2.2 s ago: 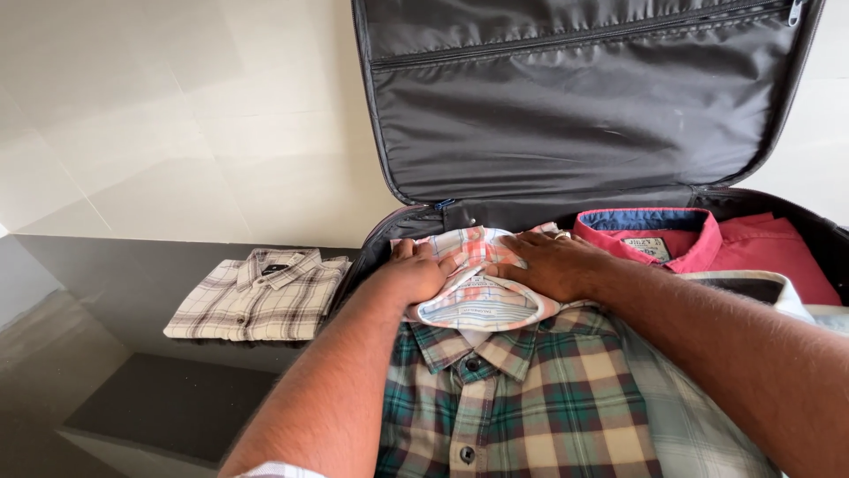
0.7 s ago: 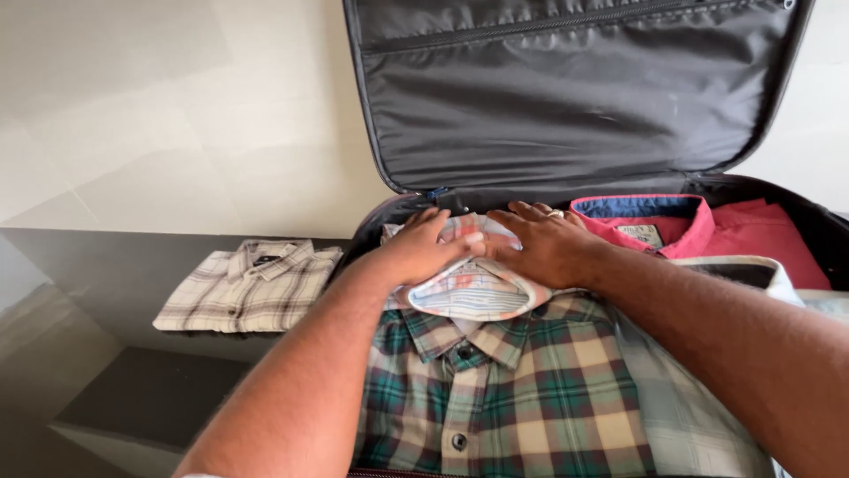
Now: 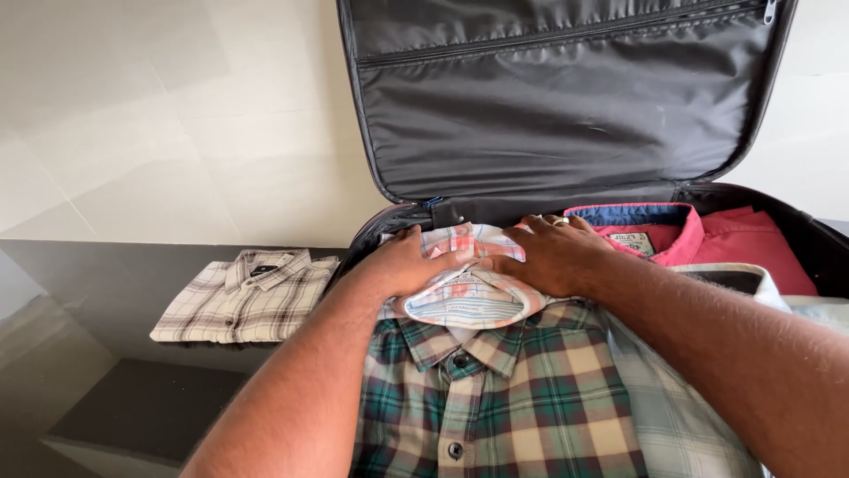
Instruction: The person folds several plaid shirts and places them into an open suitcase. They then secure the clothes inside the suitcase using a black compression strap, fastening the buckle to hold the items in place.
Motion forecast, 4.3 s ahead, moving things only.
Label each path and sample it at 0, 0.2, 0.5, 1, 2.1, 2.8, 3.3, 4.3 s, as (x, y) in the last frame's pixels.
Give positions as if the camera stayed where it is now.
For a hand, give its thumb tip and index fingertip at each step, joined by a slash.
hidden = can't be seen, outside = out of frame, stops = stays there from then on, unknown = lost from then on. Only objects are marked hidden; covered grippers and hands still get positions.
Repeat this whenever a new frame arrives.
orange and white plaid shirt: (464, 271) (464, 268) (471, 272) (470, 268) (470, 272) (471, 273) (472, 272) (491, 240)
left hand: (468, 258)/(411, 228) (469, 256)/(410, 234) (422, 236)/(413, 221) (384, 247)/(384, 243) (399, 257)/(398, 257) (422, 235)/(422, 231) (425, 216)/(427, 218) (199, 240)/(201, 239)
right hand: (488, 265)/(509, 229) (490, 263)/(513, 229) (512, 240)/(525, 220) (526, 234)/(542, 208) (484, 255)/(502, 223) (488, 249)/(511, 226) (473, 245)/(490, 214) (233, 244)/(253, 217)

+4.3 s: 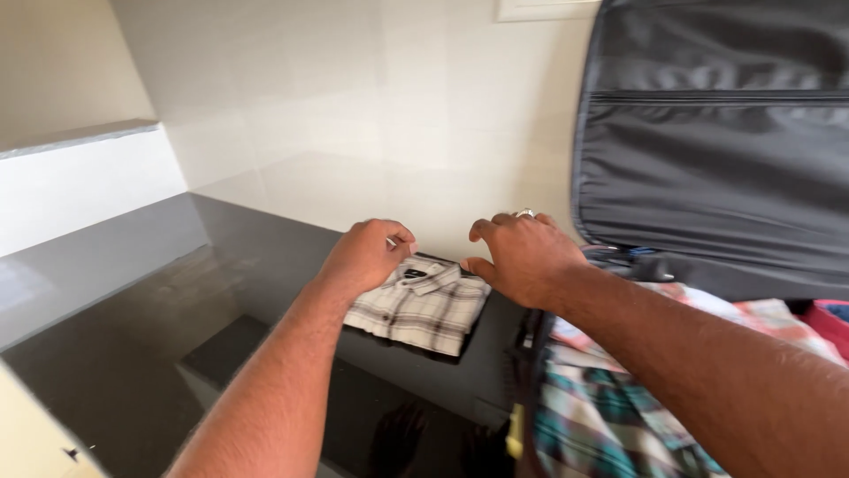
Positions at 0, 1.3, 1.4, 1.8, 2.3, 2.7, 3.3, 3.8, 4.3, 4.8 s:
cream and brown plaid shirt: (414, 303) (411, 324) (413, 335) (411, 335) (403, 333) (383, 330) (389, 325) (384, 304) (442, 270) (803, 272)
left hand: (415, 248)/(410, 247) (342, 289)/(358, 294) (337, 287)/(350, 309) (360, 312)/(358, 309) (360, 319)/(359, 301) (321, 311)/(324, 293) (328, 300)/(322, 304) (317, 295)/(326, 298) (353, 238)/(357, 238) (601, 188)/(593, 196)
right hand: (465, 266)/(482, 240) (439, 350)/(441, 340) (433, 343)/(446, 341) (452, 338)/(456, 316) (446, 320)/(460, 272) (437, 304)/(468, 260) (432, 279)/(454, 264) (427, 236)/(443, 217) (501, 205)/(528, 187) outside

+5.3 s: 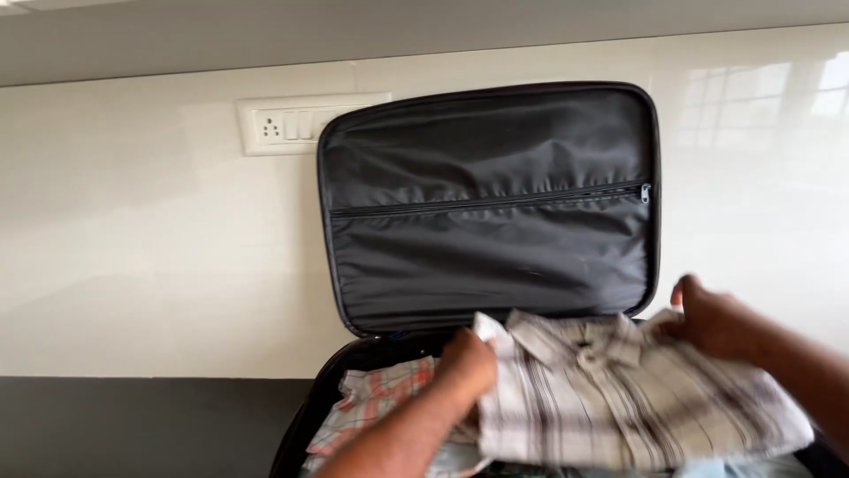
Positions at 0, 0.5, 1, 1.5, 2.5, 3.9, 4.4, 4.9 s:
cream and brown plaid shirt: (617, 392) (611, 399) (607, 411) stops
black strap with round buckle: hidden hidden hidden hidden hidden hidden (261, 477) (261, 440)
left hand: (496, 338)/(480, 345) (501, 363)/(484, 377) (524, 340)/(503, 317) (563, 407)/(535, 366) (564, 442)/(521, 374) (393, 317)/(393, 294) (225, 420)/(238, 414) (242, 436)/(268, 443)
right hand: (654, 329)/(676, 304) (657, 334)/(675, 325) (613, 350)/(618, 321) (598, 403)/(587, 360) (555, 423)/(551, 371) (490, 396)/(496, 368) (228, 415)/(235, 398) (260, 430)/(275, 424)

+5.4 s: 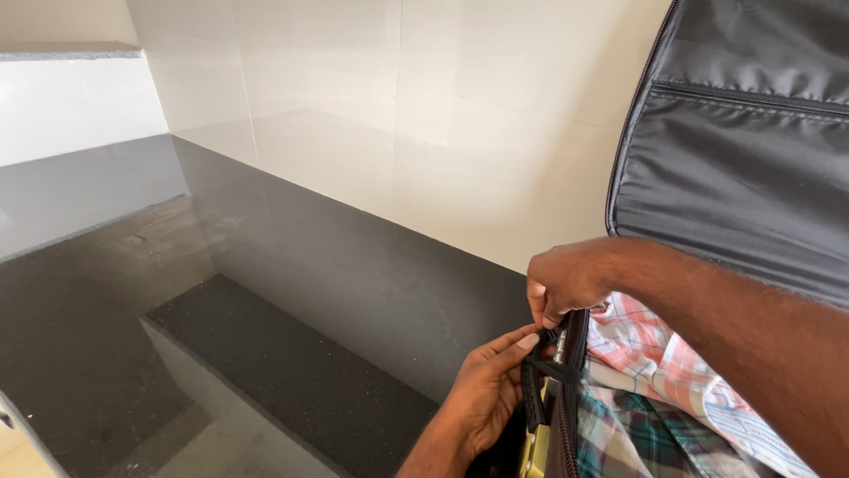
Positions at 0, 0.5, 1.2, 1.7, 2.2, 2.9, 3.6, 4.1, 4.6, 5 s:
black strap with round buckle: (545, 337) (552, 337) (549, 328) (551, 321) (546, 326) (544, 345) (538, 325) (576, 312) (792, 295) outside
left hand: (526, 336)/(546, 331) (541, 339)/(551, 327) (537, 336)/(545, 320) (534, 333)/(544, 318) (537, 332)/(554, 317) (529, 334)/(546, 321) (537, 340)/(530, 340) (550, 308)/(549, 303) (793, 319)/(780, 290) (848, 318)/(832, 296)
right hand: (552, 329)/(548, 326) (566, 335)/(542, 322) (565, 325)/(560, 310) (558, 306)/(554, 306) (548, 314)/(547, 317) (553, 340)/(555, 339) (555, 323)/(546, 316) (590, 316)/(581, 294) (803, 313)/(774, 279) outside/(848, 312)

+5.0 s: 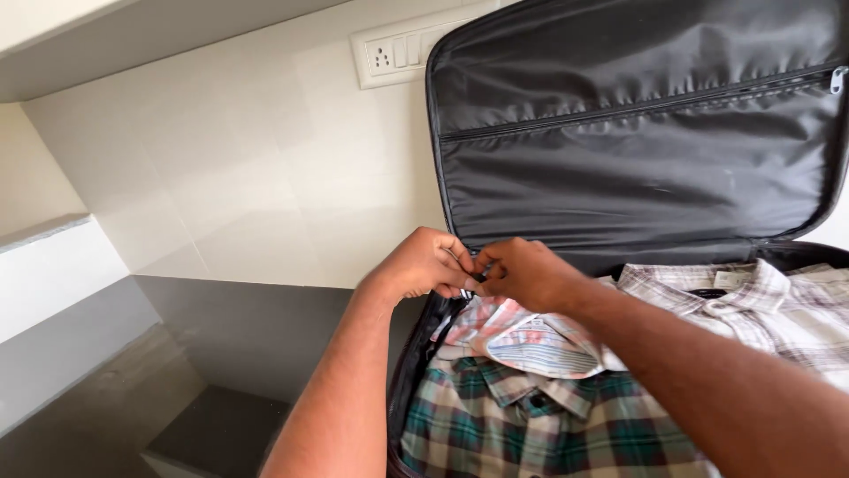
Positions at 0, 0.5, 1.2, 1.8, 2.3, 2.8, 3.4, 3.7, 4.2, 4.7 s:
black strap with round buckle: (475, 279) (454, 303) (461, 302) (462, 301) (459, 295) (461, 301) (457, 300) (450, 302) (439, 290) (450, 301)
left hand: (471, 283)/(467, 273) (454, 328)/(449, 313) (445, 315)/(445, 315) (444, 310)/(446, 309) (450, 310)/(444, 309) (460, 323)/(446, 318) (445, 309)/(443, 293) (440, 319)/(441, 298) (437, 303)/(436, 302) (458, 315)/(456, 308)
right hand: (482, 294)/(480, 278) (467, 292)/(463, 281) (462, 285)/(441, 296) (464, 285)/(448, 285) (464, 285)/(453, 284) (460, 287)/(462, 293) (457, 282)/(454, 283) (456, 291)/(448, 288) (454, 269)/(446, 273) (466, 296)/(460, 281)

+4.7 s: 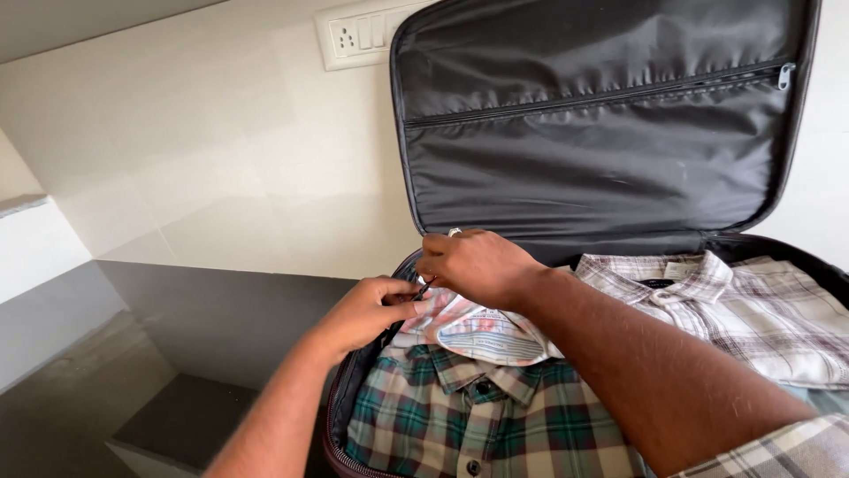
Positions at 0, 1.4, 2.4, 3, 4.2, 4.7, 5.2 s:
black strap with round buckle: (418, 292) (633, 325) (641, 332) (633, 336) (639, 324) (644, 322) (636, 308)
left hand: (425, 306)/(425, 299) (635, 362)/(624, 331) (640, 365)/(625, 336) (639, 367)/(622, 347) (646, 354)/(628, 331) (648, 355)/(629, 327) (643, 341)/(625, 326)
right hand: (432, 288)/(427, 274) (702, 316)/(664, 314) outside outside outside outside (839, 313)/(837, 293)

